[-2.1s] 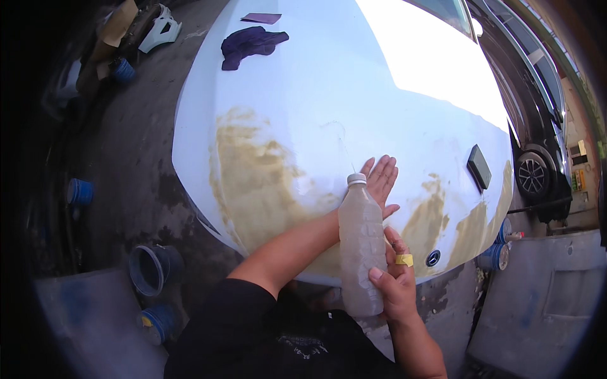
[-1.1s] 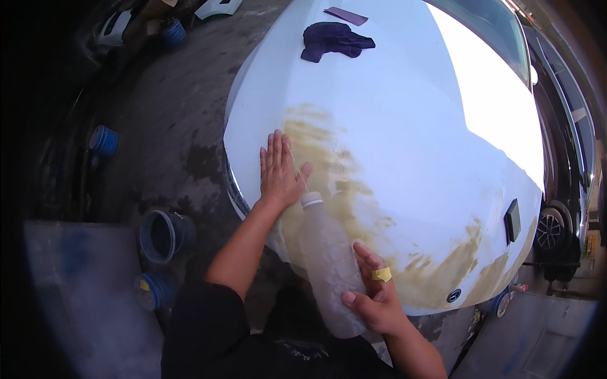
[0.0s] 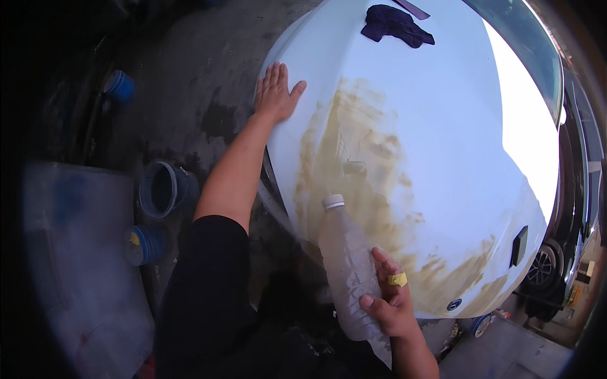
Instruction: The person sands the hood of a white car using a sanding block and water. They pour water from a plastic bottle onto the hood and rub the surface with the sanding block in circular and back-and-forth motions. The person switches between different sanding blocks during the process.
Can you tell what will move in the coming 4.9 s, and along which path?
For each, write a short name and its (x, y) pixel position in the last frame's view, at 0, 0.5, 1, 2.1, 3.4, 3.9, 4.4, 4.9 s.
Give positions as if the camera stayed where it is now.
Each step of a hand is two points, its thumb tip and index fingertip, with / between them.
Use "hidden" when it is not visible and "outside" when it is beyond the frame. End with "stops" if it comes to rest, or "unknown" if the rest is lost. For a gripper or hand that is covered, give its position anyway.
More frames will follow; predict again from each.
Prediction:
clear plastic water bottle: (349, 271) (358, 314) (369, 327) (403, 336) (412, 355) (433, 351) (445, 324) (448, 334)
left hand: (305, 87)/(283, 67) (312, 209)/(291, 187) (330, 196)/(298, 175) (402, 255)/(393, 223) (412, 297)/(435, 272) (486, 263)/(501, 238) unknown
right hand: (360, 302)/(374, 252) (370, 335)/(381, 292) (378, 347)/(391, 305) (410, 357)/(423, 321) (414, 371)/(424, 344) (430, 371)/(445, 345) (441, 345)/(454, 322) (446, 354)/(452, 330)

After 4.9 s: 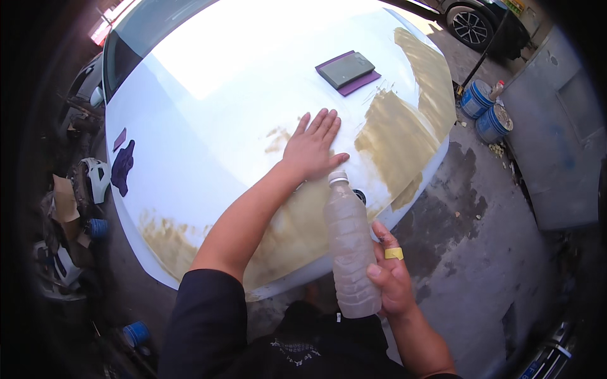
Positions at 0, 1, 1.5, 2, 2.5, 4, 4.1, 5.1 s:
clear plastic water bottle: (351, 246) (373, 286) (370, 292) (387, 293) (357, 300) (211, 269) (212, 271) (351, 328)
purple sandpaper sheet: (120, 139) (120, 139) (120, 139) (120, 139) (120, 139) (107, 122) (103, 121) (317, 237)
left hand: (346, 154)/(336, 117) (326, 204)/(312, 164) (333, 254)/(331, 225) (389, 223)/(392, 192) (282, 281)/(287, 260) (107, 135)/(107, 134) (104, 133)/(105, 132) (304, 232)/(306, 232)
right hand: (369, 270)/(372, 225) (390, 303)/(385, 262) (389, 308)/(382, 268) (403, 310)/(401, 272) (379, 312)/(373, 271) (206, 290)/(231, 256) (209, 292)/(232, 257) (364, 349)/(369, 306)

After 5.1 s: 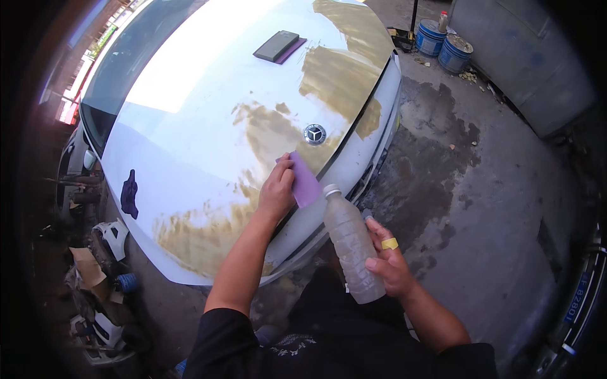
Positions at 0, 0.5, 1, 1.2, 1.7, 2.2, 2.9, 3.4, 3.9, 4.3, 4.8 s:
clear plastic water bottle: (352, 246) (348, 238) (323, 226) (319, 222) (314, 221) (308, 217) (306, 211) (318, 220) (326, 226) stops
purple sandpaper sheet: (303, 179) (295, 161) (298, 161) (292, 165) (293, 154) (290, 136) (293, 141) (296, 162) (295, 161) (290, 152) (301, 166)
left hand: (288, 177)/(289, 174) (290, 159)/(301, 137) (294, 164)/(304, 140) (294, 169)/(301, 142) (289, 160)/(303, 134) (285, 146)/(305, 125) (289, 152)/(307, 128) (292, 171)/(303, 144) (294, 167)/(296, 137) (296, 164)/(286, 127) (301, 177)/(300, 144)
right hand: (370, 263)/(366, 222) (366, 254)/(360, 214) (337, 241)/(341, 203) (332, 238)/(339, 200) (324, 236)/(333, 199) (320, 235)/(330, 197) (316, 229)/(327, 192) (330, 238)/(337, 199) (339, 244)/(344, 204) stops

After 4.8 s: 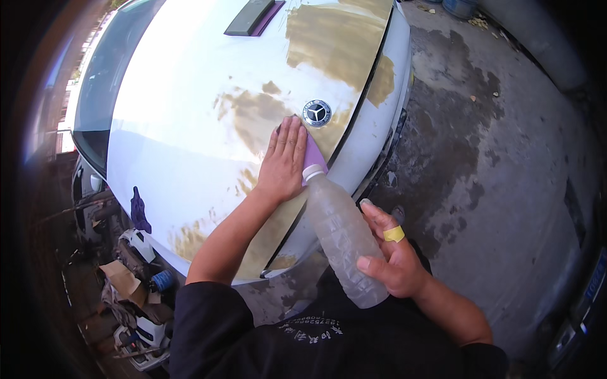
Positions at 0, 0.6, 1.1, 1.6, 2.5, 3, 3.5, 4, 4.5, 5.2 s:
clear plastic water bottle: (343, 239) (331, 230) (325, 227) (316, 224) (313, 210) (298, 209) (297, 209) (294, 207) (289, 215) (285, 219)
purple sandpaper sheet: (305, 154) (297, 157) (290, 158) (280, 112) (285, 115) (268, 100) (219, 78) (278, 104) (236, 94) (250, 152)
right hand: (361, 263)/(363, 206) (348, 254)/(353, 197) (339, 253)/(346, 194) (333, 250)/(339, 190) (327, 236)/(334, 176) (315, 239)/(320, 173) (313, 237)/(320, 173) (312, 235)/(318, 169) (306, 240)/(309, 177) (302, 243)/(302, 184)

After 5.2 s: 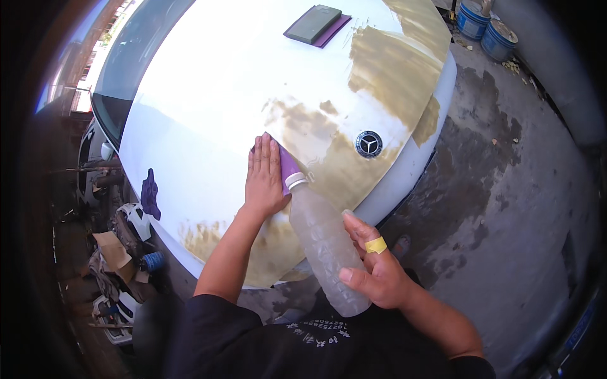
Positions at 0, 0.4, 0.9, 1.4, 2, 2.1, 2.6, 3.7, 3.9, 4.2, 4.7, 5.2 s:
clear plastic water bottle: (327, 247) (318, 251) (327, 251) (325, 246) (343, 246) (348, 249) (353, 257) (357, 248) (354, 241) (349, 237) (347, 235) (347, 241)
purple sandpaper sheet: (283, 165) (274, 170) (287, 158) (266, 103) (311, 146) (308, 163) (329, 172) (327, 135) (325, 134) (327, 134) (329, 130) (317, 126)
left hand: (290, 167)/(266, 133) (287, 177)/(263, 144) (289, 160)/(269, 126) (285, 117)/(258, 89) (314, 158)/(301, 121) (316, 185)/(310, 150) (326, 177)/(323, 139) (318, 145)/(356, 127) (318, 145)/(355, 129) (323, 145)/(359, 128) (323, 144)/(357, 115) (311, 138)/(340, 105)
right hand: (343, 273)/(347, 216) (334, 274)/(337, 216) (340, 277)/(345, 219) (344, 272)/(349, 214) (358, 272)/(361, 218) (363, 273)/(366, 219) (367, 282)/(371, 229) (368, 273)/(376, 226) (365, 266)/(374, 219) (359, 263)/(370, 217) (357, 260)/(368, 215) (359, 266)/(368, 218)

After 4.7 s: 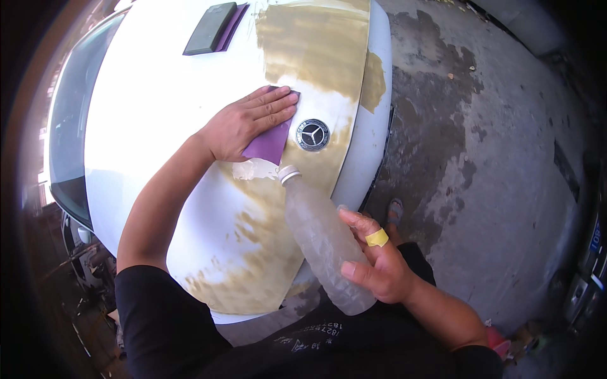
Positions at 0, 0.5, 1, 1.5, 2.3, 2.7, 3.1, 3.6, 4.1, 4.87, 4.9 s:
clear plastic water bottle: (326, 244) (328, 250) (339, 254) (342, 245) (377, 232) (388, 227) (385, 226) (376, 229) (378, 230) (376, 243) (378, 245)
purple sandpaper sheet: (271, 132) (257, 132) (230, 136) (171, 105) (252, 99) (275, 108) (278, 106) (277, 106) (277, 108) (270, 143) (269, 146)
left hand: (270, 149)/(295, 104) (257, 147)/(272, 100) (240, 147)/(246, 102) (171, 108)/(180, 92) (289, 118)/(245, 105) (294, 111)/(274, 114) (297, 117)/(270, 109) (299, 121)/(267, 106) (298, 121)/(261, 108) (288, 137)/(254, 149) (288, 140)/(254, 153)
right hand: (346, 268)/(343, 211) (350, 274)/(344, 215) (359, 279)/(354, 221) (363, 271)/(358, 213) (405, 253)/(386, 202) (417, 247)/(396, 197) (415, 245)/(393, 197) (404, 249)/(383, 201) (406, 251)/(385, 202) (407, 260)/(381, 209) (409, 261)/(382, 211)

